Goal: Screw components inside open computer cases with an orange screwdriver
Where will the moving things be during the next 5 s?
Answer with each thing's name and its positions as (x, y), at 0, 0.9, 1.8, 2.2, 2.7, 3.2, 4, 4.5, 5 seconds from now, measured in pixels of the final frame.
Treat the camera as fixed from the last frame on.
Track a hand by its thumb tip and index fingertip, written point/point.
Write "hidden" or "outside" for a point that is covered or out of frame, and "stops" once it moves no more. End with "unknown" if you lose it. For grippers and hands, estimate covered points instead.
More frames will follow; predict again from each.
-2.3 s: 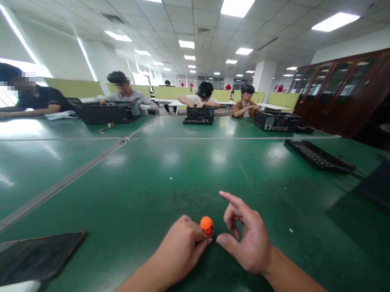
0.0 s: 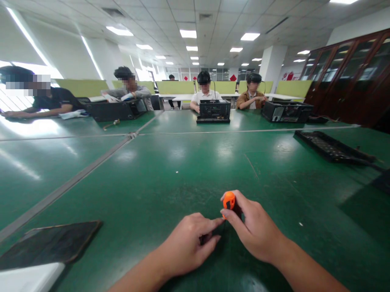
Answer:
orange and black screwdriver: (228, 204) (243, 200) (232, 199) (227, 199) (246, 198) (242, 197) (230, 200) (243, 192) (242, 189)
left hand: (217, 239)/(228, 226) (210, 223)/(217, 208) (210, 221)/(215, 208) (211, 223)/(217, 209) stops
right hand: (224, 211)/(225, 210) (237, 208)/(243, 184) (231, 206)/(231, 185) (228, 210)/(224, 188) (238, 208)/(251, 191) (237, 208)/(248, 190) (231, 210)/(229, 186) (239, 203)/(249, 178) (240, 200)/(243, 176)

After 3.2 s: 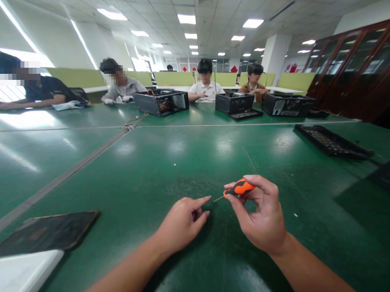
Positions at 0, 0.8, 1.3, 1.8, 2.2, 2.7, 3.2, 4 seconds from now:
orange and black screwdriver: (238, 189) (226, 192) (239, 184) (238, 181) stops
left hand: (207, 213)/(213, 200) (207, 214)/(214, 200) (208, 215)/(214, 201) (208, 215)/(215, 201) (208, 215)/(215, 201) (209, 216)/(215, 202) (213, 224)/(220, 215) (215, 229)/(221, 225)
right hand: (233, 200)/(245, 181) (227, 202)/(225, 178) (235, 195)/(246, 170) (237, 192)/(240, 168) (234, 194)/(232, 169) (234, 194)/(232, 169) (235, 192)/(236, 166) (234, 193)/(235, 167)

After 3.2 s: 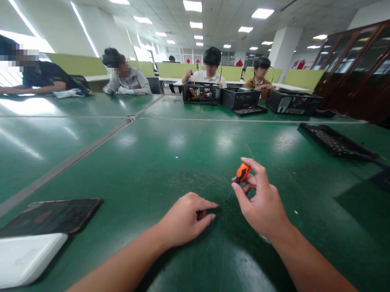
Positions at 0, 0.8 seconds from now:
left hand: (214, 216)/(221, 208) (216, 221)/(222, 217)

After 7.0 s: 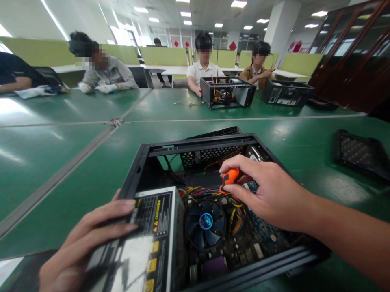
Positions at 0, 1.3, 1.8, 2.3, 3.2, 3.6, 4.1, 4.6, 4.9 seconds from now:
orange and black screwdriver: (229, 178) (237, 219) (237, 220) (237, 219) (193, 244) (184, 254) (187, 184) (186, 192) (188, 193)
open black computer case: hidden (200, 225) (197, 229) (196, 229) (194, 231) (195, 233) (191, 232) (187, 237) (185, 244)
right hand: (230, 189)/(223, 178) (246, 225)/(222, 204) (249, 226)/(225, 204) (249, 225)/(226, 204) (209, 251)/(179, 236) (182, 270)/(166, 237) (195, 186)/(174, 170) (191, 193)/(173, 179) (195, 195)/(176, 180)

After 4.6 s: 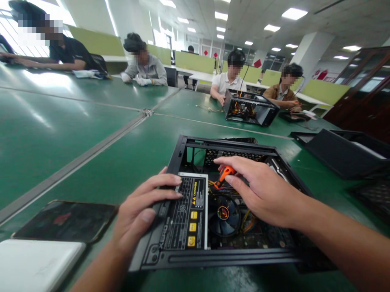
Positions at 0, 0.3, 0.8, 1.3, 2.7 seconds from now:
orange and black screwdriver: (224, 175) (225, 177) (257, 162) (328, 215) hidden
open black computer case: (225, 207) (226, 209) (245, 221) (258, 221) outside
left hand: (152, 211)/(179, 198) (152, 210)/(178, 199) (169, 203)/(182, 200) (235, 222)/(233, 217) (143, 128)/(140, 130)
right hand: (229, 177)/(214, 163) (232, 179)/(216, 165) (262, 167)/(243, 141) (312, 198)/(294, 185) (93, 176)/(111, 167)

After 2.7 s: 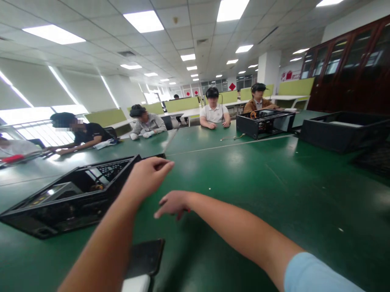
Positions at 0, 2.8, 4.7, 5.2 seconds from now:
open black computer case: hidden (248, 198) (261, 191) (254, 195)
left hand: (178, 166)/(173, 169) (259, 181)/(252, 169) (256, 201)/(249, 176) unknown

